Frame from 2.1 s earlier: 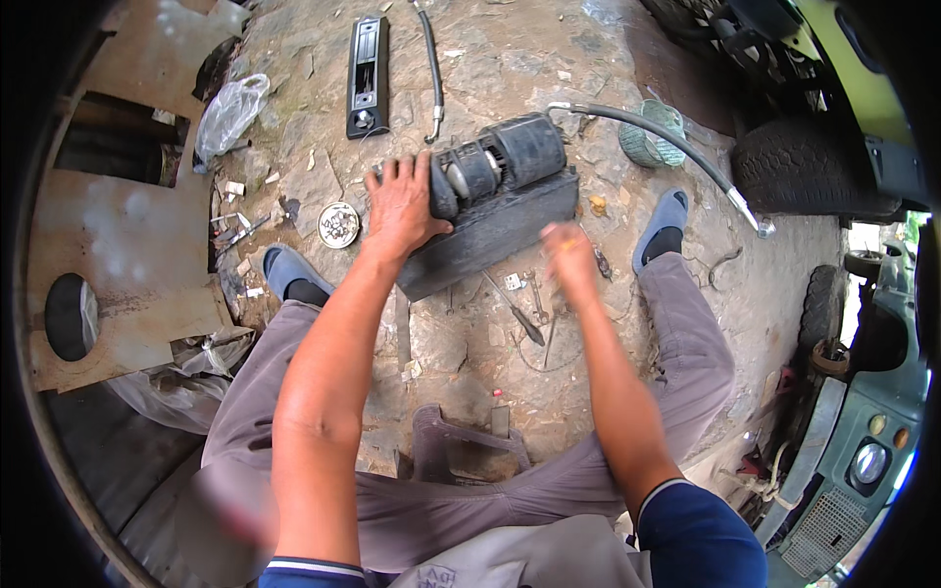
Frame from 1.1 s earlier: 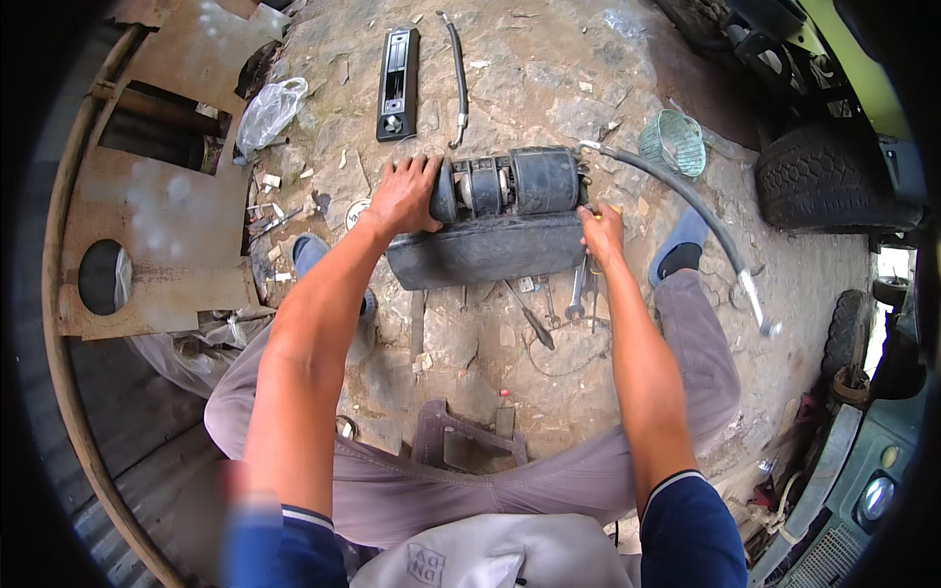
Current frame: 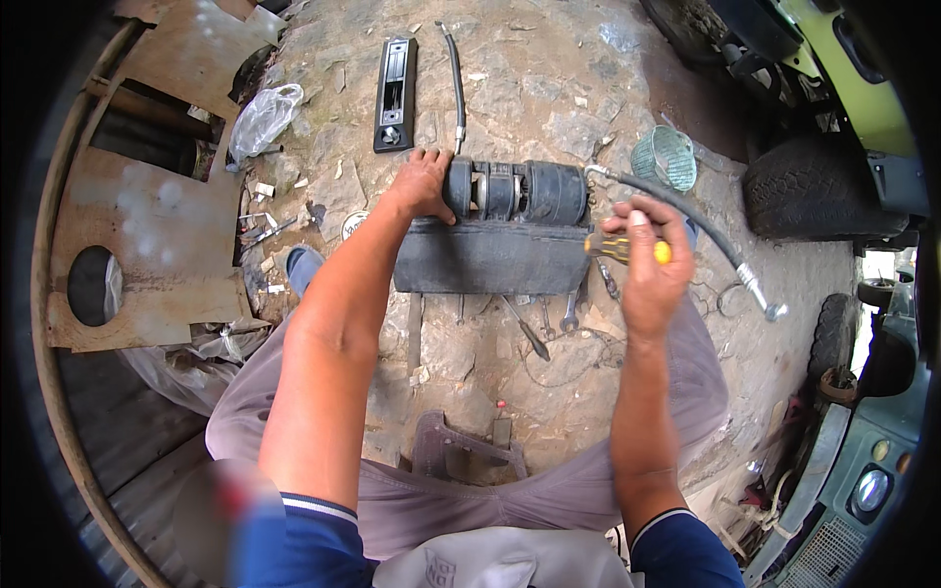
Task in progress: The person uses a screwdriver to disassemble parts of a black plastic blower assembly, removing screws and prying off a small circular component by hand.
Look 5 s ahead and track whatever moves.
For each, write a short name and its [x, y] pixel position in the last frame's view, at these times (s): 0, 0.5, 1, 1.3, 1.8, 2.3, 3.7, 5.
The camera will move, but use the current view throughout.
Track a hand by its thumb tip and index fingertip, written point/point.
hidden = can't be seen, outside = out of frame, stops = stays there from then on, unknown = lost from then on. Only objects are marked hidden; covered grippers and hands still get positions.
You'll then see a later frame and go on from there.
yellow-handled screwdriver: [617, 247] [575, 258] [577, 281] [579, 287] [519, 284] [551, 285] [605, 252] [578, 248]
left hand: [448, 223]/[449, 152] [448, 229]/[448, 158] [439, 194]/[403, 157] [437, 205]/[406, 209] [439, 212]/[405, 214] [439, 217]/[409, 218] [435, 220]/[409, 224] [417, 245]/[408, 223]
right hand: [634, 216]/[631, 199] [571, 237]/[576, 231] [571, 280]/[586, 275] [574, 287]/[591, 282] [510, 285]/[530, 279] [543, 285]/[563, 281] [582, 243]/[580, 236] [554, 231]/[558, 241]

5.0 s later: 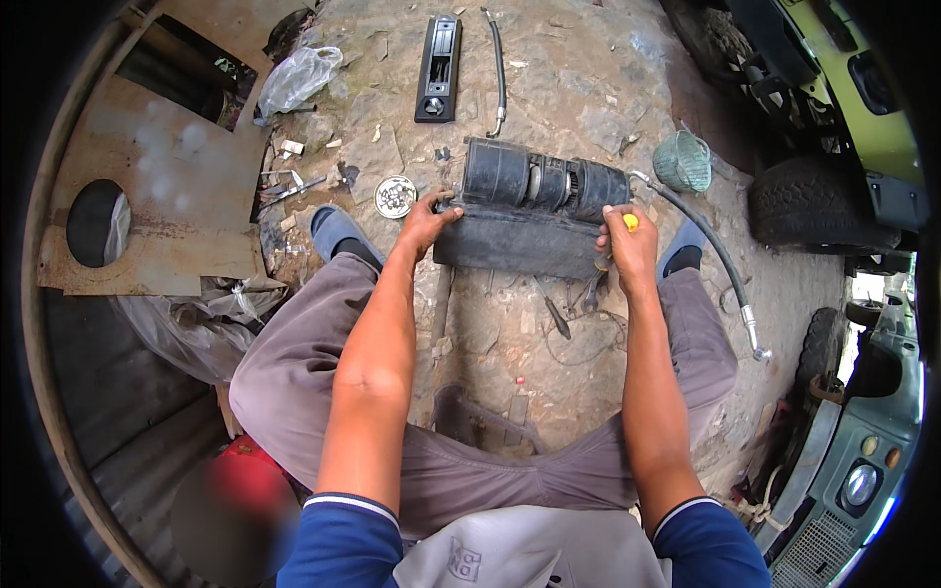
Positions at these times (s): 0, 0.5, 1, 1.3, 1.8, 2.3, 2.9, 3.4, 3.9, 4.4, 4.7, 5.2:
yellow-handled screwdriver: [625, 225] [632, 229] [623, 220] [624, 223] [670, 225] [639, 228] [619, 235] [618, 234] [619, 234] [614, 237] [611, 243] [586, 246]
left hand: [460, 211]/[449, 191] [466, 212]/[457, 191] [462, 209]/[449, 186] [492, 196]/[456, 192] [495, 196]/[456, 195] stops
right hand: [606, 207]/[607, 218] [618, 213]/[635, 213] [603, 202]/[611, 212] [602, 207]/[610, 219] [654, 200]/[658, 223] [639, 202]/[648, 217] [613, 218]/[623, 226] [613, 217]/[622, 225] [614, 216]/[623, 224] [604, 223]/[616, 226] [595, 230]/[613, 227] [583, 267]/[598, 256]

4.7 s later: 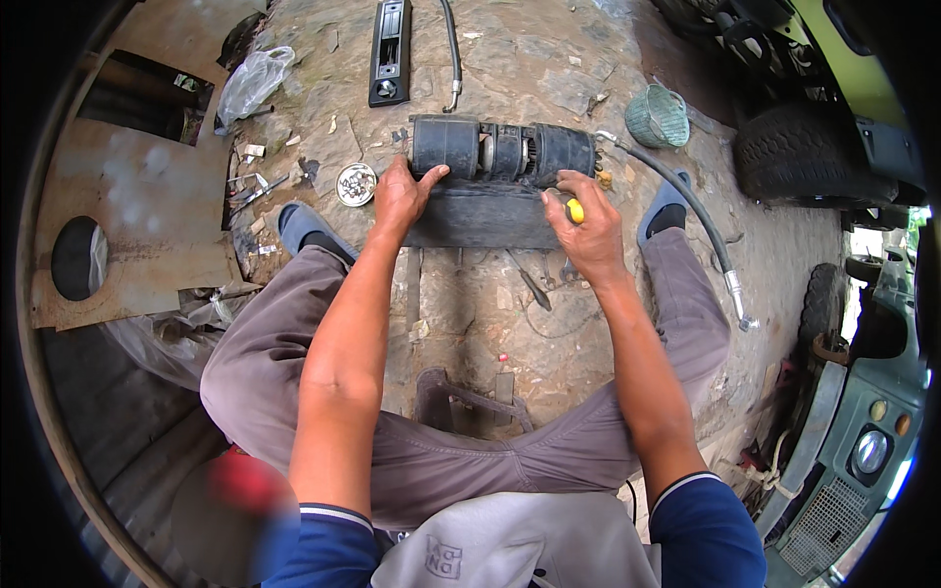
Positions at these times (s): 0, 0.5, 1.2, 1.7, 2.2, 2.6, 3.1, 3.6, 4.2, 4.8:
yellow-handled screwdriver: [563, 206] [540, 213] [555, 216] [571, 190] [556, 218] [561, 219] [558, 219] [555, 213] [554, 225] [568, 216]
left hand: [448, 168]/[408, 173] [450, 169]/[412, 171] [462, 186]/[425, 171] [462, 183]/[426, 164] [458, 182]/[424, 165] [455, 181]/[419, 167] stops
right hand: [544, 193]/[564, 188] [539, 235]/[554, 221] [546, 216]/[552, 230] [560, 166]/[576, 183] [559, 242]/[576, 231] [568, 244]/[585, 227] [553, 233]/[574, 219] [550, 228]/[564, 211] [550, 242]/[568, 234] [570, 229]/[584, 216]

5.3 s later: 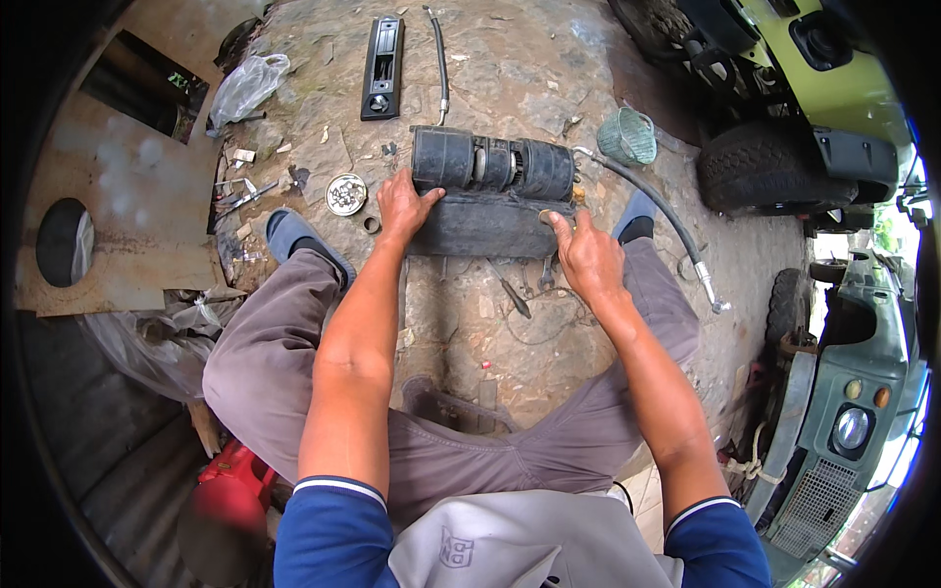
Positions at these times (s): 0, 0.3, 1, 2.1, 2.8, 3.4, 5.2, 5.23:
yellow-handled screwdriver: [551, 219] [553, 224] [558, 220] [558, 216] [571, 207] [547, 210] [568, 219] [565, 220]
left hand: [441, 193]/[410, 179] [439, 193]/[410, 181] [439, 193]/[409, 180] [434, 195]/[403, 177] [430, 197]/[400, 178] [432, 198]/[400, 181] [419, 197]/[390, 182] [420, 196]/[390, 181]
right hand: [560, 240]/[568, 223] [561, 239]/[568, 217] [565, 229]/[575, 213] [553, 224]/[569, 211] [568, 225]/[576, 203] [548, 219]/[556, 199] [560, 219]/[567, 203] [555, 220]/[564, 202]

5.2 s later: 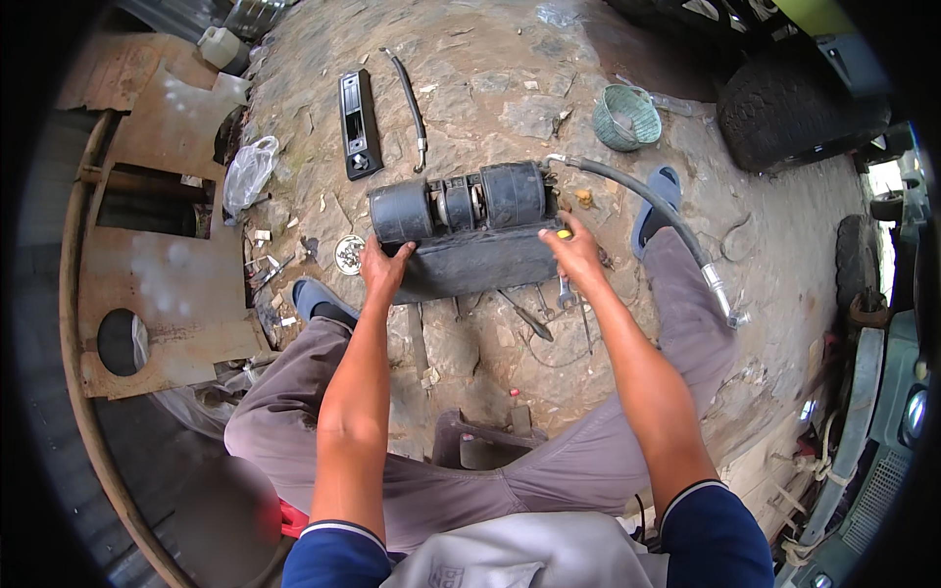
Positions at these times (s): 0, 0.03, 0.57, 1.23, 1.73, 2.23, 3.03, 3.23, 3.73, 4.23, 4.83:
yellow-handled screwdriver: [562, 235] [559, 236] [536, 257] [535, 256] [544, 253] [582, 257] [535, 257] [532, 258] stops
left hand: [411, 246]/[383, 236] [411, 245]/[383, 236] [475, 242]/[465, 239] [481, 229]/[474, 234] [476, 262]/[469, 234] [489, 249]/[485, 229] stops
right hand: [548, 240]/[560, 217] [544, 241]/[558, 216] [527, 264]/[545, 224] [526, 261]/[545, 224] [533, 256]/[546, 231] [570, 222]/[593, 236] [531, 255]/[544, 247] [528, 258]/[541, 249] [522, 264]/[533, 252] stops

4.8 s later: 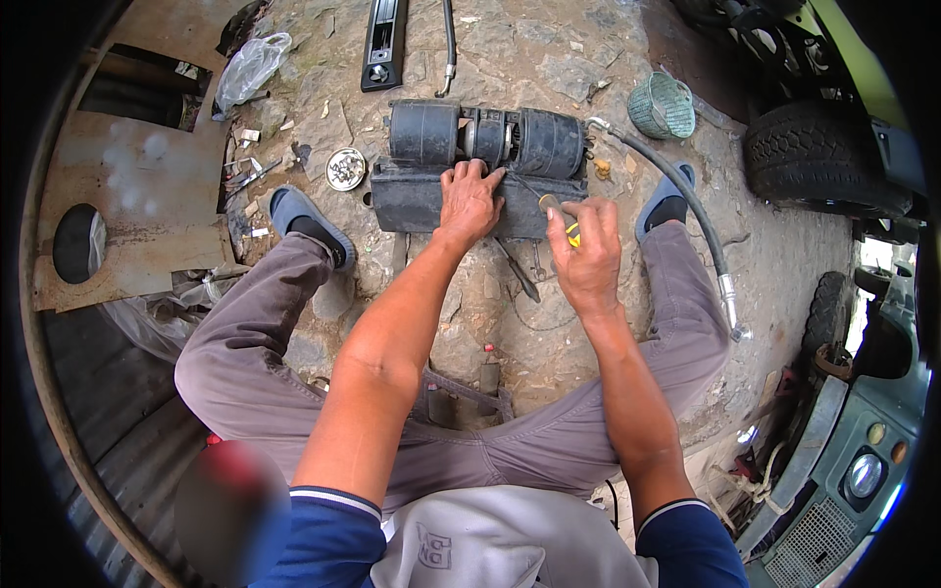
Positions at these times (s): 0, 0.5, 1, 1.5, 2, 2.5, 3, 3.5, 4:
right hand: [554, 216]/[566, 207] [551, 217]/[564, 207] [545, 224]/[557, 211] [550, 221]/[560, 209] [538, 223]/[553, 204] [533, 237]/[557, 215] [530, 233]/[556, 206] [535, 230]/[559, 201] [539, 223]/[563, 206]

